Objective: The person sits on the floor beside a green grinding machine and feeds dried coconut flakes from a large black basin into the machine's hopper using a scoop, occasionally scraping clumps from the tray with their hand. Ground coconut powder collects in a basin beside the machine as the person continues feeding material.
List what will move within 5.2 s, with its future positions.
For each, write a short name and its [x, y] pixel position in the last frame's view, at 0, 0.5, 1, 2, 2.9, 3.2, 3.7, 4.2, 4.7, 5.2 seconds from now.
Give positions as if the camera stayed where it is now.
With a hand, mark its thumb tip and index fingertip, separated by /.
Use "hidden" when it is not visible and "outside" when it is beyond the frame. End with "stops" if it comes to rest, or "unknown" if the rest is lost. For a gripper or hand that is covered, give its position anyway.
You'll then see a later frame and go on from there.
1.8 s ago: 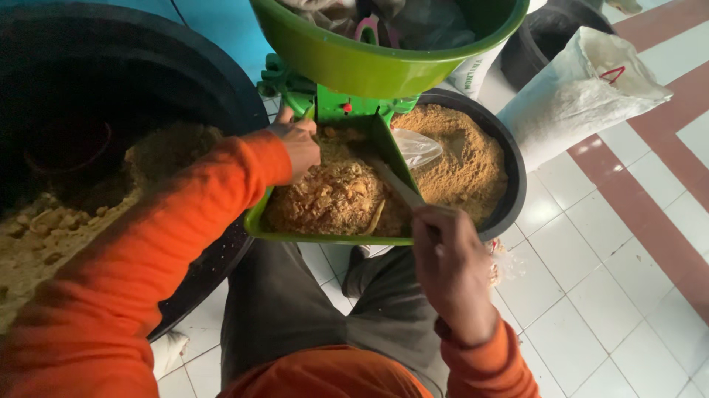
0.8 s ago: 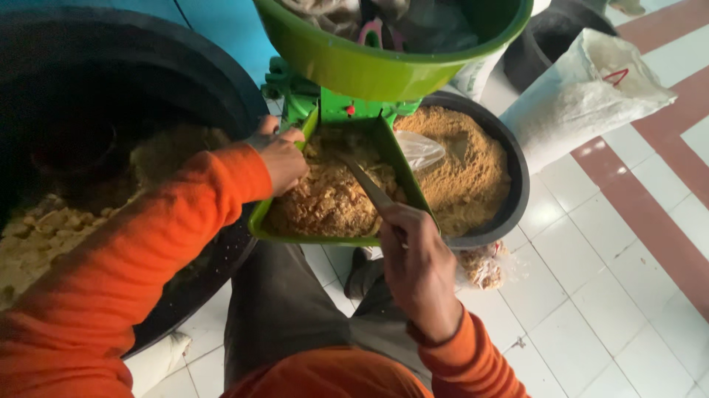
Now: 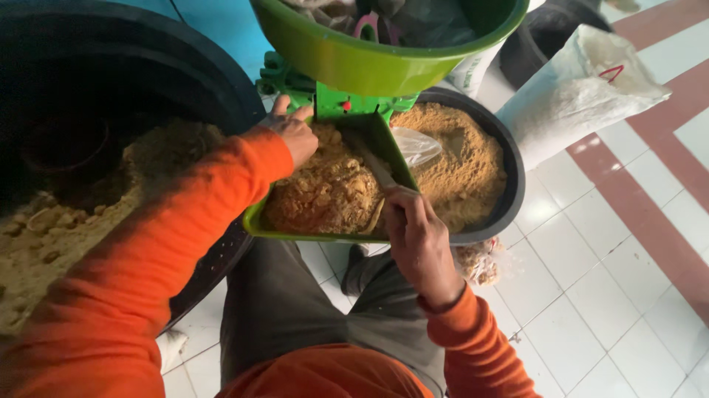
long wooden spatula: [382, 177] [382, 185] [380, 179] [389, 185] [388, 178] [373, 186] [387, 174] [415, 180] [387, 178] [380, 175]
left hand: [286, 151]/[289, 154] [293, 160]/[295, 160] [296, 151]/[295, 151] [289, 156]/[287, 158] [290, 162]/[292, 163] [282, 183]/[282, 180] [308, 178]/[336, 164] [308, 175]/[304, 174] [299, 165]/[294, 166] [298, 156]/[305, 151]
right hand: [388, 207]/[394, 199] [403, 206]/[411, 200] [387, 210]/[390, 197] [415, 219]/[422, 210] [397, 209]/[400, 200] [392, 218]/[396, 210] [406, 207]/[410, 200] [441, 218]/[444, 210] [403, 210]/[406, 202] [402, 219]/[402, 211]

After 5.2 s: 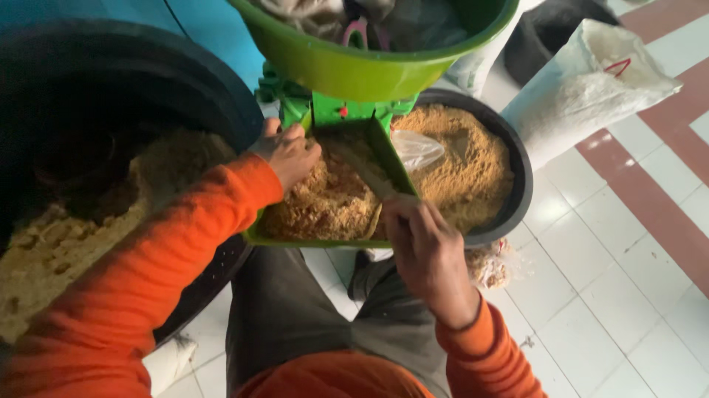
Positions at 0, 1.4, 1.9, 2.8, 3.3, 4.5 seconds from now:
long wooden spatula: [374, 180] [354, 193] [388, 189] [425, 202] [378, 198] [388, 189]
left hand: [298, 163]/[305, 157] [293, 177]/[291, 178] [290, 180]/[294, 184] [320, 173]/[318, 171] [290, 178]/[290, 177] [296, 181]/[302, 178]
right hand: [397, 223]/[397, 215] [363, 232]/[362, 220] [401, 228]/[401, 216] [465, 231]/[471, 214] [387, 220]/[389, 210] [402, 225]/[401, 214]

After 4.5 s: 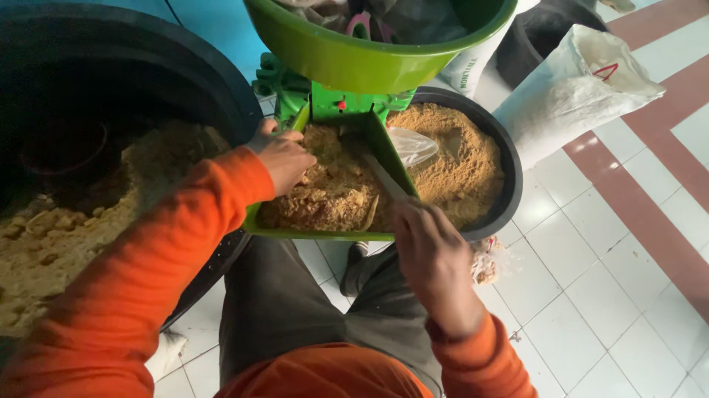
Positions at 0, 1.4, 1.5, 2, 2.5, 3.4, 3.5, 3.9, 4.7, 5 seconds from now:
long wooden spatula: [387, 181] [408, 163] [426, 173] [220, 224] hidden hidden hidden [180, 245] [151, 181] [214, 192]
left hand: [292, 175]/[299, 172] [350, 248]/[337, 205] [341, 254]/[325, 207] [95, 284]/[80, 270] [75, 293]/[61, 276] [136, 262]/[136, 261] [155, 259]/[150, 255] [79, 299]/[79, 319] [61, 287]/[64, 303] [43, 290]/[48, 285]
right hand: [400, 218]/[399, 206] [497, 204]/[495, 206] [495, 202]/[491, 202] [282, 203]/[273, 188] [216, 250]/[220, 250] [164, 268]/[151, 262] [184, 260]/[171, 254] [216, 231]/[202, 220] [186, 165]/[168, 160] [227, 184]/[234, 185]

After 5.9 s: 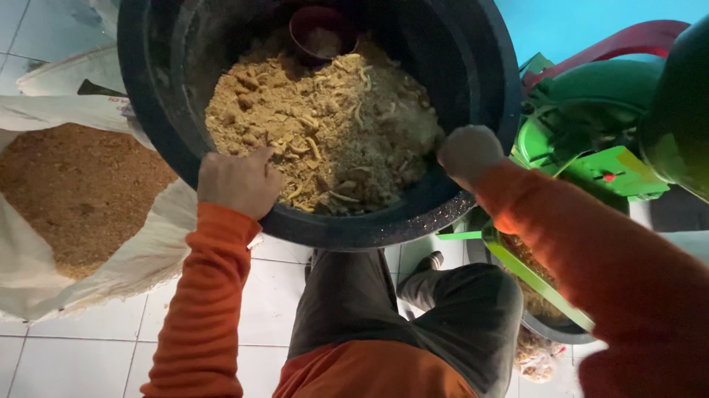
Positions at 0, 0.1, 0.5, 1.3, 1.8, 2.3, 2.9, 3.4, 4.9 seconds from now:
long wooden spatula: [436, 149] [435, 135] [415, 181] [291, 182] [344, 103] [308, 118] [334, 152] [402, 130] [636, 279]
left hand: [267, 164]/[268, 151] [271, 162]/[270, 150] [271, 164]/[272, 151] [208, 124]/[209, 94] [217, 124]/[218, 95] [220, 125]/[220, 97] [220, 128]/[224, 103] [228, 122]/[227, 123] [523, 241]/[530, 226]
right hand: [453, 159]/[456, 165] [450, 146]/[452, 150] [457, 176]/[463, 178] [326, 199]/[299, 181] [381, 141]/[372, 114] [344, 147]/[324, 122] [390, 175]/[365, 159] [446, 160]/[425, 128] [619, 310]/[654, 324]

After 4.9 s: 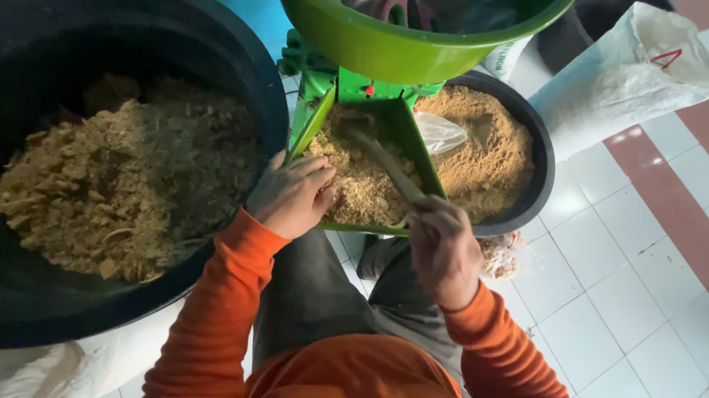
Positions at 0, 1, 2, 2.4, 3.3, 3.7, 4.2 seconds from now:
long wooden spatula: [397, 175] [414, 162] [425, 174] [402, 190] [384, 178] [379, 183] [380, 186]
left hand: [331, 191]/[331, 173] [321, 181]/[326, 176] [329, 171]/[327, 171] [316, 161]/[321, 152] [320, 165]/[326, 142] stops
right hand: [407, 209]/[426, 207] [425, 202]/[432, 193] [467, 221]/[480, 217] [442, 229]/[457, 223] [391, 230]/[399, 221] [383, 228]/[392, 220] [381, 229]/[389, 222]

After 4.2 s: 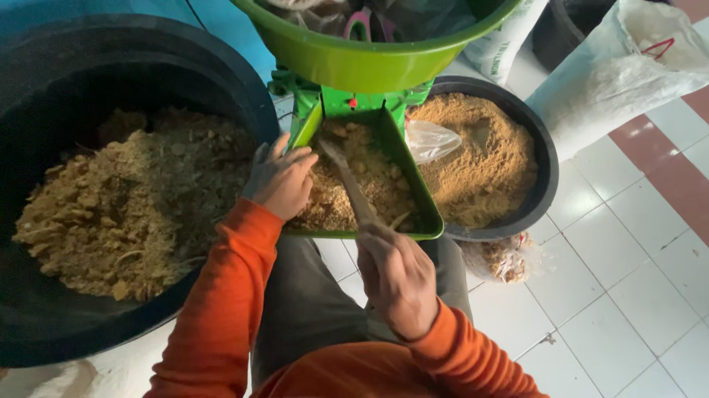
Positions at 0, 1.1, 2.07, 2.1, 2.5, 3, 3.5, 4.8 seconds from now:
long wooden spatula: [356, 193] [386, 185] [382, 179] [393, 185] [387, 173] [381, 196] [367, 186] [390, 181]
right hand: [361, 235]/[365, 227] [391, 220]/[394, 212] [396, 216]/[398, 205] [409, 220]/[411, 210] [393, 214]/[394, 198] [404, 239]/[406, 226] [377, 226]/[376, 217] [402, 229]/[404, 218]

